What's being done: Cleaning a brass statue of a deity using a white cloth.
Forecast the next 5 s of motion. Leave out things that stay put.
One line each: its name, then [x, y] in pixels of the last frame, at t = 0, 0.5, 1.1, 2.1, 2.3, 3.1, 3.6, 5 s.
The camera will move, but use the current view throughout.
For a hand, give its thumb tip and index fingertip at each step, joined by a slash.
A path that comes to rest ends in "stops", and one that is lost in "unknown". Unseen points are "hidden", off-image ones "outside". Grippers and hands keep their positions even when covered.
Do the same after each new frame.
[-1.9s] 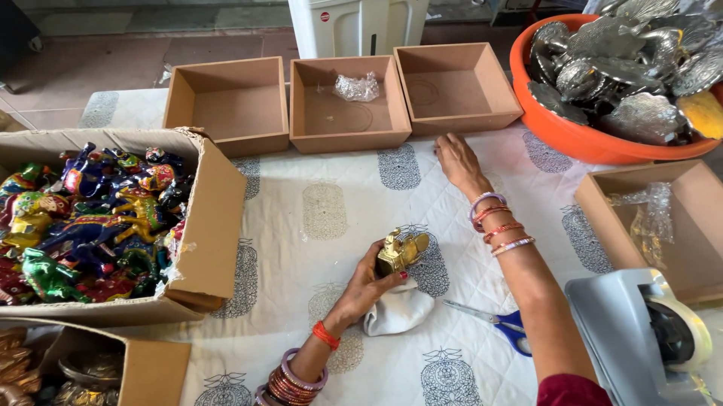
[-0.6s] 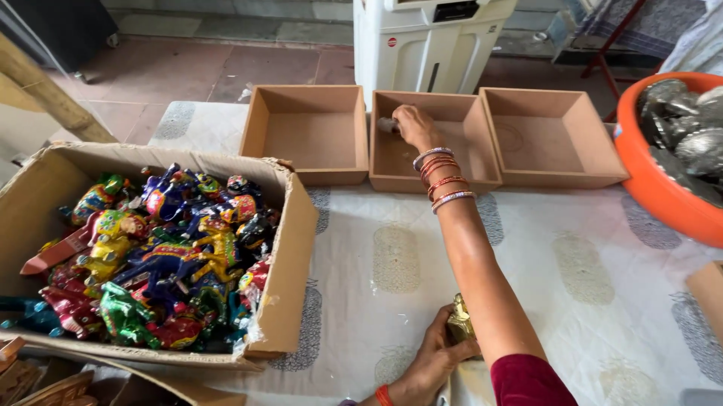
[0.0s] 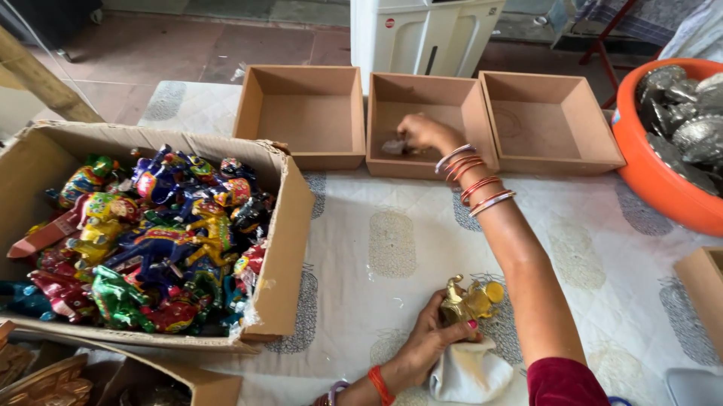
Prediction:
brass deity statue: [468, 303] [471, 303] [475, 307] [502, 336] [510, 341] [499, 260] [520, 235] [494, 282]
white cloth: [471, 373] [471, 373] [471, 373] [471, 373] [471, 373] [628, 229] [626, 272] [640, 392]
blue-handled scissors: [587, 405] [587, 405] [587, 405] [587, 405] [587, 405] [587, 405] [587, 405] outside
crumpled clear plastic wrap: [394, 147] [469, 149] outside hidden hidden hidden hidden hidden
left hand: [473, 328]/[461, 293] [461, 326]/[448, 292] [455, 313]/[446, 281] [481, 340]/[471, 311] [481, 351]/[475, 314] [480, 268]/[469, 236] [485, 241]/[508, 221] outside
right hand: [407, 145]/[401, 140] [487, 156]/[485, 157] outside outside outside [647, 261]/[642, 230] [646, 304]/[627, 271] outside/[649, 398]

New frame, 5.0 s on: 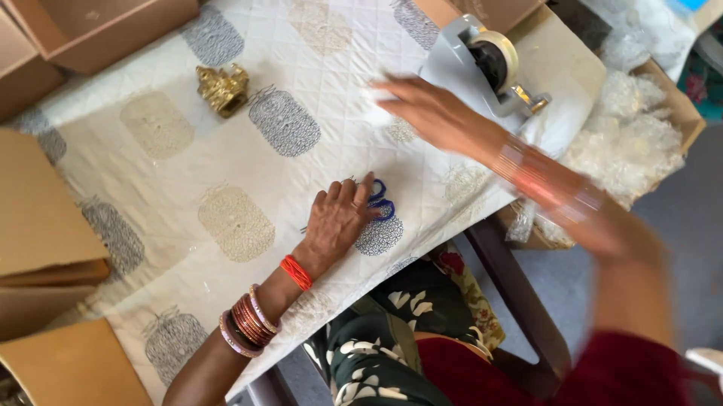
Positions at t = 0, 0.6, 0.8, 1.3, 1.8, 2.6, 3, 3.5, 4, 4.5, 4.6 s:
brass deity statue: [224, 89] [224, 89] [224, 89] [224, 89] [224, 89] [224, 89] [224, 89] [224, 89] [224, 89] [207, 104] [189, 128]
white cloth: [381, 104] [412, 156] [423, 174] [151, 405] [182, 165] [65, 144] [142, 128] [248, 106] [281, 29] [249, 77] [170, 120]
blue-handled scissors: [371, 204] [322, 178] [279, 182] outside outside outside outside [70, 162] [120, 203] stops
left hand: [376, 210]/[365, 181] [326, 195]/[325, 186] [289, 200]/[275, 185] outside outside outside outside [76, 183]/[39, 173] [172, 102]/[132, 96] [243, 103]/[178, 96] [214, 111]/[192, 103]
right hand: [417, 109]/[382, 103] [593, 251]/[584, 250] [469, 171]/[434, 168] [243, 355]/[201, 336] [205, 164]/[183, 147] [115, 120]/[51, 107] outside [271, 88]/[251, 72] [302, 46]/[285, 16] [276, 68]/[246, 53] [230, 104]/[195, 93]

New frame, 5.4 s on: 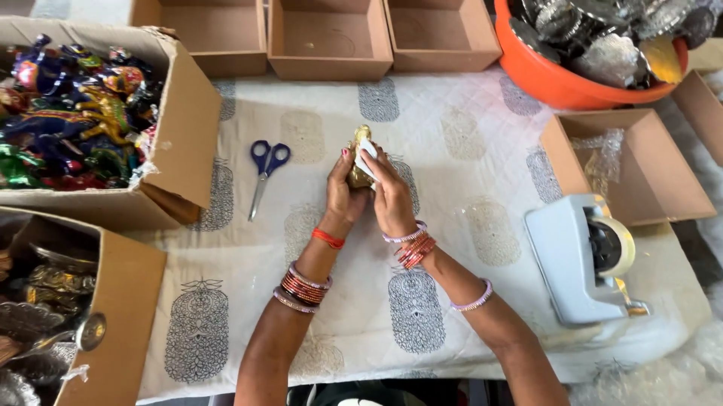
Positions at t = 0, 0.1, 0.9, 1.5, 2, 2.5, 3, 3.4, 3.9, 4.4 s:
brass deity statue: [360, 158] [359, 156] [365, 158] [374, 166] [376, 164] [377, 165] [375, 161] [370, 145] [362, 157] [361, 156]
white cloth: [367, 158] [366, 157] [378, 160] [396, 153] [400, 148] [397, 152] [398, 147] [357, 166] [374, 169] [375, 190]
right hand: [375, 175]/[364, 146] [377, 177]/[363, 148] [390, 163]/[379, 154] [404, 153]/[396, 150] [403, 150]/[398, 148] [407, 150]/[403, 149] [407, 153]/[401, 150] [369, 177]/[364, 175] [383, 176]/[373, 164] [381, 182]/[374, 167]

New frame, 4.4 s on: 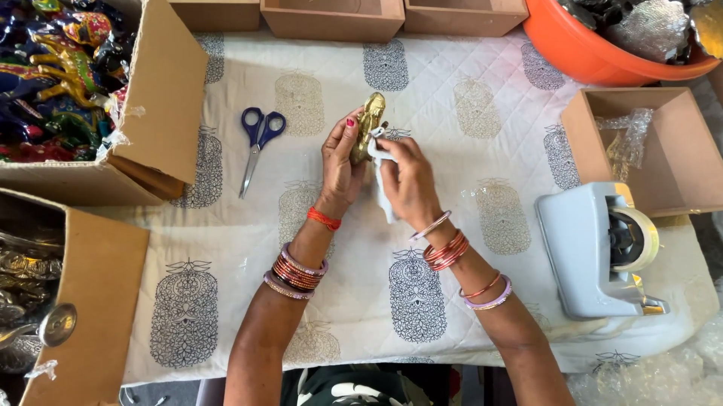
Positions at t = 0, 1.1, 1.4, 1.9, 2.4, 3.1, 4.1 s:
brass deity statue: [368, 127] [373, 128] [376, 131] [359, 123] [349, 117] [361, 110] [352, 119]
white cloth: [381, 167] [384, 173] [391, 160] [404, 141] [370, 155] [368, 146] [366, 160]
left hand: [353, 122]/[364, 108] [358, 128]/[365, 115] [357, 125]/[367, 113] [331, 117]/[361, 104] [328, 117]/[354, 101] [344, 121]/[367, 105] [327, 119]/[363, 105]
right hand: [389, 159]/[382, 141] [394, 150]/[384, 139] [403, 148]/[396, 126] [421, 144]/[424, 115] [391, 170]/[376, 138] [374, 170]/[368, 139] [369, 174]/[358, 150]

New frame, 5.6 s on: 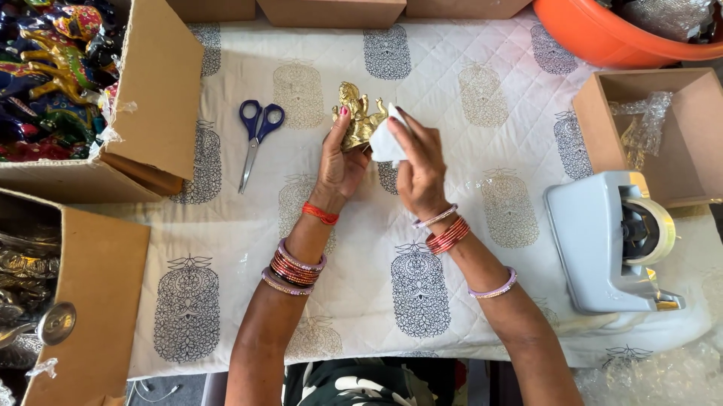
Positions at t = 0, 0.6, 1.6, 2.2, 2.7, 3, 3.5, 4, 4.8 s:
brass deity statue: [359, 116] [362, 105] [363, 114] [368, 122] [381, 134] [381, 129] [372, 131] [359, 120] [363, 123]
white cloth: [387, 138] [384, 138] [381, 141] [403, 138] [419, 131] [416, 125] [387, 135] [369, 144] [383, 142]
left hand: [343, 114]/[360, 111] [342, 114]/[362, 106] [353, 119]/[367, 115] [355, 117]/[372, 114] [358, 114]/[392, 121] [350, 113]/[392, 124] [349, 111]/[389, 117] [332, 115]/[359, 112] [328, 110]/[356, 109]
right hand: [410, 149]/[394, 119] [390, 151]/[392, 118] [371, 146]/[383, 137] [400, 129]/[409, 126] [421, 121]/[420, 119] [420, 116]/[424, 112] [382, 143]/[391, 130] [362, 151]/[371, 139] [378, 140]/[384, 132]

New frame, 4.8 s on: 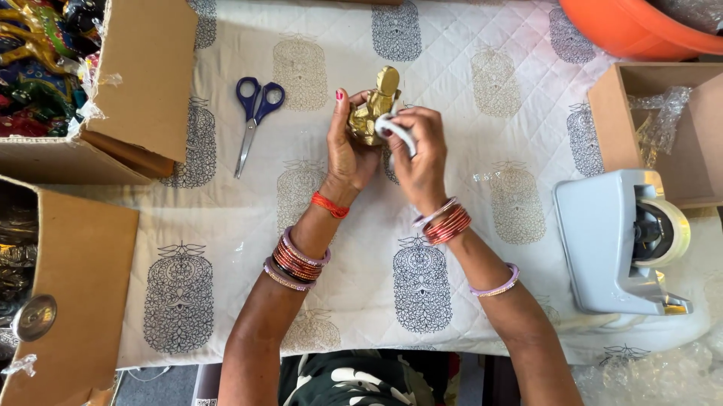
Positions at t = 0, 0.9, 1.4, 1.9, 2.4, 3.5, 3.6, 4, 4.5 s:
brass deity statue: [373, 109] [381, 115] [398, 139] [379, 129] [376, 127] [371, 116] [376, 123] [378, 125] [369, 130]
white cloth: [394, 131] [398, 125] [428, 107] [405, 129] [403, 131] [402, 132] [404, 131] [399, 128] [386, 131]
left hand: [337, 94]/[366, 94] [356, 107]/[370, 101] [383, 118]/[397, 119] [362, 109]/[378, 107] [350, 102]/[369, 111] [352, 100]/[359, 97] [358, 100]/[365, 97] [365, 103]/[370, 105] [363, 105]/[380, 100]
right hand: [388, 129]/[395, 121] [396, 124]/[402, 113] [429, 112]/[429, 98] [399, 132]/[402, 117] [404, 130]/[406, 114] [410, 133]/[406, 122] [413, 132]/[407, 122] [412, 135]/[400, 129] [382, 148]/[377, 140]

